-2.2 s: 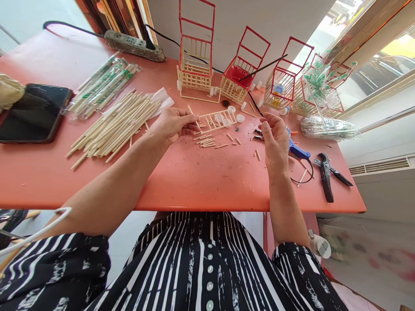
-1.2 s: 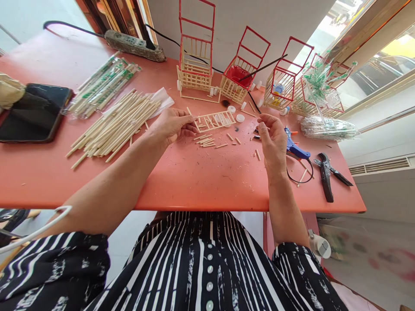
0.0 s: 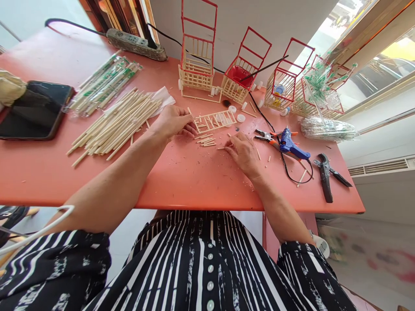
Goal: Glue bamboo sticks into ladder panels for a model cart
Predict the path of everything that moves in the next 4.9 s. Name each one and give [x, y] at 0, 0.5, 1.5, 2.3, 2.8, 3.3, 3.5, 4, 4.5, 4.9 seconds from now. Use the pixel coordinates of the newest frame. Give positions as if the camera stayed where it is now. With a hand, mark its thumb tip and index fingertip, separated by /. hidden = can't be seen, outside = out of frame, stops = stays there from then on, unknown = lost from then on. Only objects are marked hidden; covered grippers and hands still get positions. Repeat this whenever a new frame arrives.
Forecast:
short bamboo stick: [220, 149] [223, 146] [229, 137] [219, 126] [219, 128] [217, 124] [216, 121] [215, 116] stops
blue hot glue gun: [289, 143] [289, 143] [289, 143] [289, 143] [285, 143] [306, 101] hidden [232, 111] stops
left hand: [196, 120]/[193, 120] [197, 121]/[195, 119] [208, 122]/[206, 124] [226, 132]/[219, 131] [223, 135]/[218, 131] [222, 127]/[218, 124] [220, 126]/[215, 122] [218, 121]/[215, 118] stops
right hand: [225, 147]/[224, 148] [227, 147]/[225, 148] [226, 138]/[227, 142] [280, 136]/[283, 128] [292, 154]/[294, 143] [298, 122]/[294, 120] [263, 125]/[257, 127] [244, 137]/[244, 147] [244, 137]/[246, 147] [244, 137]/[247, 149]

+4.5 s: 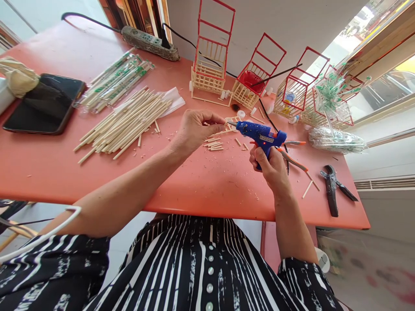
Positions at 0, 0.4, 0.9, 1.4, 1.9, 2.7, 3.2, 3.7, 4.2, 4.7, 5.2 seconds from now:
short bamboo stick: [225, 122] [225, 122] [226, 122] [225, 123] [225, 123] [222, 118] [218, 114] stops
blue hot glue gun: [261, 135] [261, 136] [262, 136] [261, 136] [260, 136] [261, 137] [254, 139] stops
left hand: [228, 128]/[226, 125] [228, 128]/[225, 126] [227, 128]/[225, 126] [226, 129]/[225, 126] [226, 129]/[226, 127] [225, 120]/[220, 120] [222, 109]/[215, 115] [224, 108]/[216, 116] [222, 109]/[217, 117] stops

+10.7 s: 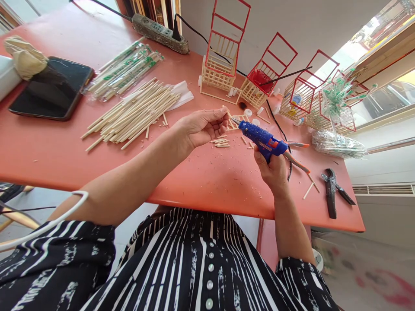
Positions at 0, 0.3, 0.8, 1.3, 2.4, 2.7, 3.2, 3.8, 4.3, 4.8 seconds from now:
blue hot glue gun: [263, 139] [263, 139] [263, 139] [263, 139] [263, 139] [264, 139] [262, 140] [268, 146] [268, 145] [268, 139]
right hand: [254, 151]/[252, 150] [253, 151]/[253, 152] [254, 150]/[252, 148] [253, 150]/[253, 151] [253, 150]/[251, 149] [254, 152]/[251, 152] [252, 151]/[251, 151] [257, 159]/[253, 158] [261, 160]/[258, 162] [259, 153]/[251, 149]

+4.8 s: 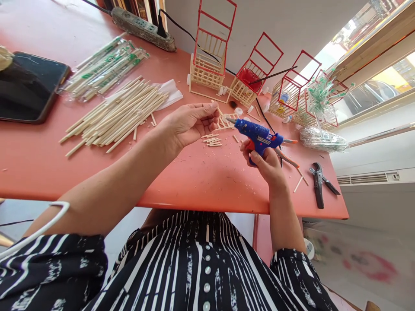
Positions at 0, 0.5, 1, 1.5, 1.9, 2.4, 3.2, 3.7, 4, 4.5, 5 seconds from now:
bamboo ladder panel: [224, 122] [224, 122] [224, 122] [224, 122] [224, 122] [224, 122] [224, 122] [224, 122] [230, 126] [243, 127] [260, 133]
short bamboo stick: [218, 110] [220, 112] [229, 124] [234, 133] [237, 135] [239, 138] [239, 137] [237, 137] [235, 139] [238, 138] [241, 134]
blue hot glue gun: [258, 136] [294, 141] [288, 148] stops
left hand: [220, 103]/[214, 107] [223, 107]/[217, 112] [237, 121]/[225, 124] [240, 133]/[231, 131] [242, 137]/[234, 136] [248, 142]/[237, 137] [196, 114]/[199, 113] [202, 115]/[194, 114] [199, 114]/[196, 114] [216, 107]/[210, 106] [223, 123]/[219, 121]
right hand: [251, 150]/[242, 147] [292, 150]/[295, 144] [287, 158]/[295, 146] [271, 132]/[267, 132] [234, 135]/[235, 139] [238, 141]/[236, 145] [236, 137]/[240, 142] [232, 138]/[237, 143] [231, 140]/[235, 143] [236, 137]/[239, 140] [240, 133]/[242, 138]

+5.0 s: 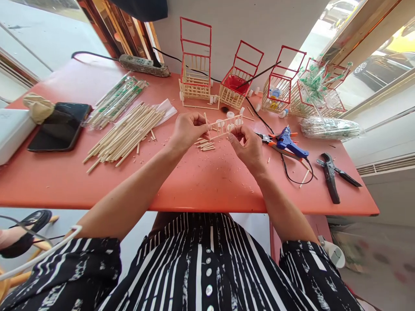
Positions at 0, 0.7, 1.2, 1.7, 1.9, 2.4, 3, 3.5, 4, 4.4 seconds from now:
bamboo ladder panel: [224, 126] [241, 118] [242, 119] [242, 118] [243, 119] [243, 118] [243, 116] [245, 116] stops
left hand: [213, 127]/[208, 126] [232, 128]/[218, 131] [233, 129]/[219, 132] [233, 130]/[219, 133] [233, 130]/[220, 133] [231, 129]/[219, 132] stops

